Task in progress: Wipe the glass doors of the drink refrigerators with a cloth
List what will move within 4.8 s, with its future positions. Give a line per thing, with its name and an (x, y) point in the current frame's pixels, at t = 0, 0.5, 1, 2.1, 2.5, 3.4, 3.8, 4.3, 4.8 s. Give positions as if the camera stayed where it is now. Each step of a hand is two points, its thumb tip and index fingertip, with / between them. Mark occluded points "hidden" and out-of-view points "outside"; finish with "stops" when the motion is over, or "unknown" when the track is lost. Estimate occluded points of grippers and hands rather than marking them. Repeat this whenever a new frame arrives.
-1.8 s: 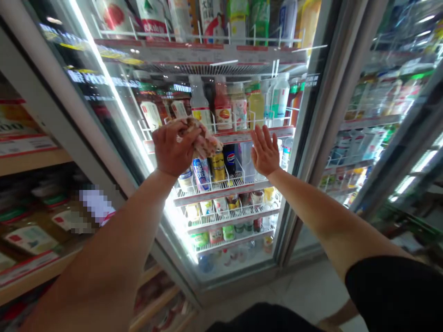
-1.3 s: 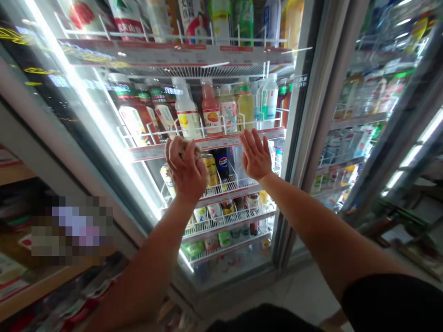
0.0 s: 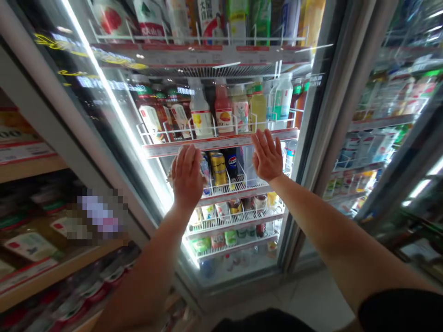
beige and pink patterned cloth: (186, 166) (170, 181) (169, 192) (177, 148) (199, 138) (206, 104) (175, 112) (170, 163) (166, 186)
left hand: (203, 173)/(206, 155) (185, 186)/(183, 169) (179, 190)/(177, 174) (197, 158)/(204, 137) (213, 149)/(222, 128) (226, 121)/(234, 95) (202, 131)/(204, 103) (186, 162)/(194, 144) (181, 183)/(190, 171)

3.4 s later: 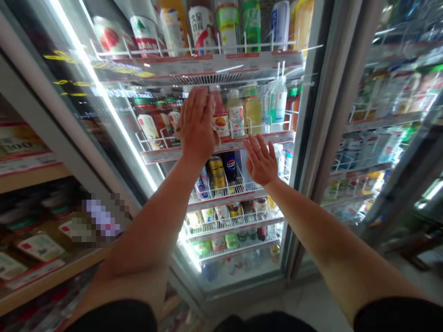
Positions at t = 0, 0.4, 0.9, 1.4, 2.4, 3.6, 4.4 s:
beige and pink patterned cloth: (197, 113) (167, 121) (164, 170) (162, 191) (182, 172) (193, 189) (192, 149)
left hand: (217, 127)/(224, 103) (195, 138)/(195, 112) (181, 169)/(187, 151) (177, 188)/(185, 177) (199, 176)/(200, 159) (206, 193)/(206, 172) (193, 155)/(189, 125)

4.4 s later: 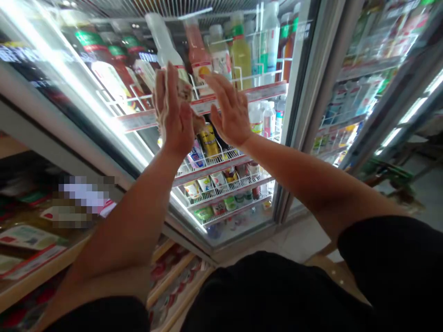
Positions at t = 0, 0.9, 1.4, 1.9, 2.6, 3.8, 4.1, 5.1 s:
beige and pink patterned cloth: (180, 97) (179, 35) (183, 37) (186, 38) (252, 15) (272, 85) (261, 108) (237, 130)
left hand: (183, 101)/(169, 63) (149, 114)/(119, 74) (148, 114)/(121, 75) (153, 116)/(121, 75) (156, 118)/(121, 76) (146, 112)/(121, 75) (146, 112)/(124, 79) (165, 155)/(154, 134)
right hand: (213, 104)/(200, 83) (142, 41)/(128, 9) unknown

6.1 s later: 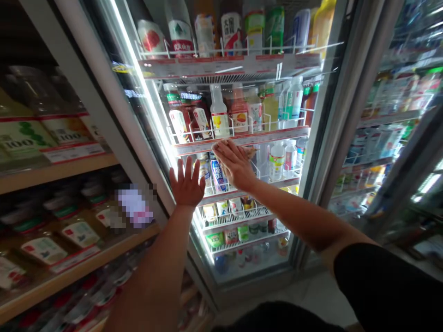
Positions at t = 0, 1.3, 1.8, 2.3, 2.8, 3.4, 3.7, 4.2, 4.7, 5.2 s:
beige and pink patterned cloth: (235, 156) (217, 119) (208, 119) (290, 75) (250, 94) (202, 117) (184, 133) (276, 64) (317, 105) (261, 135)
right hand: (225, 166)/(213, 154) (206, 130)/(188, 113) (198, 125)/(178, 111) (279, 69)/(282, 45) unknown

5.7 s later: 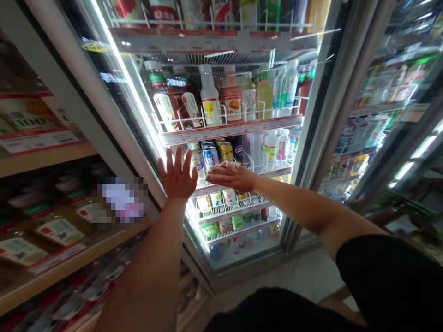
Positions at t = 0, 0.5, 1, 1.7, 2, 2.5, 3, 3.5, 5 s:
beige and pink patterned cloth: (229, 171) (298, 119) (290, 142) (205, 179) (204, 180) (201, 185) (211, 158) (235, 174) (217, 130)
left hand: (196, 168)/(190, 151) (196, 168)/(189, 150) (196, 168)/(189, 151) (196, 175)/(190, 157) (199, 172)/(192, 160) (194, 181)/(189, 174) (230, 163)/(221, 147) (241, 182)/(247, 170) (227, 146)/(229, 126)
right hand: (224, 180)/(206, 183) (286, 127)/(281, 111) (278, 147)/(283, 127) (199, 188)/(188, 162) (250, 164)/(244, 149) (260, 162)/(254, 150) stops

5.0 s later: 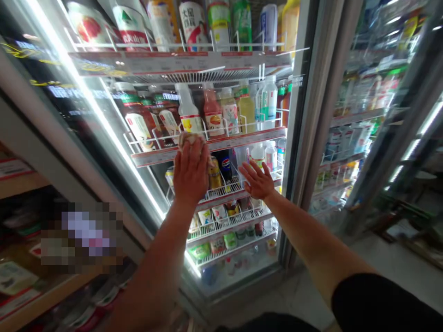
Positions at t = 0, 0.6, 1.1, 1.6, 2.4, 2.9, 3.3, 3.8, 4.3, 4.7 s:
beige and pink patterned cloth: (192, 150) (171, 216) (194, 189) (237, 151) (135, 200) (164, 146) (238, 135) (167, 140) (143, 205) (145, 187)
left hand: (206, 165)/(206, 146) (190, 217)/(181, 205) (212, 193)/(202, 179) (243, 165)/(252, 149) (156, 201)/(140, 185) (188, 158)/(177, 137) (246, 150)/(253, 133) (188, 158)/(183, 138) (169, 208)/(152, 193) (172, 190)/(154, 174)
right hand: (244, 181)/(236, 168) (244, 181)/(236, 169) (244, 180)/(236, 168) (244, 181)/(237, 170) (244, 181)/(236, 168) (244, 180)/(236, 169) (244, 181)/(236, 170) (244, 181)/(236, 169) (250, 177)/(243, 164) (253, 176)/(250, 161)

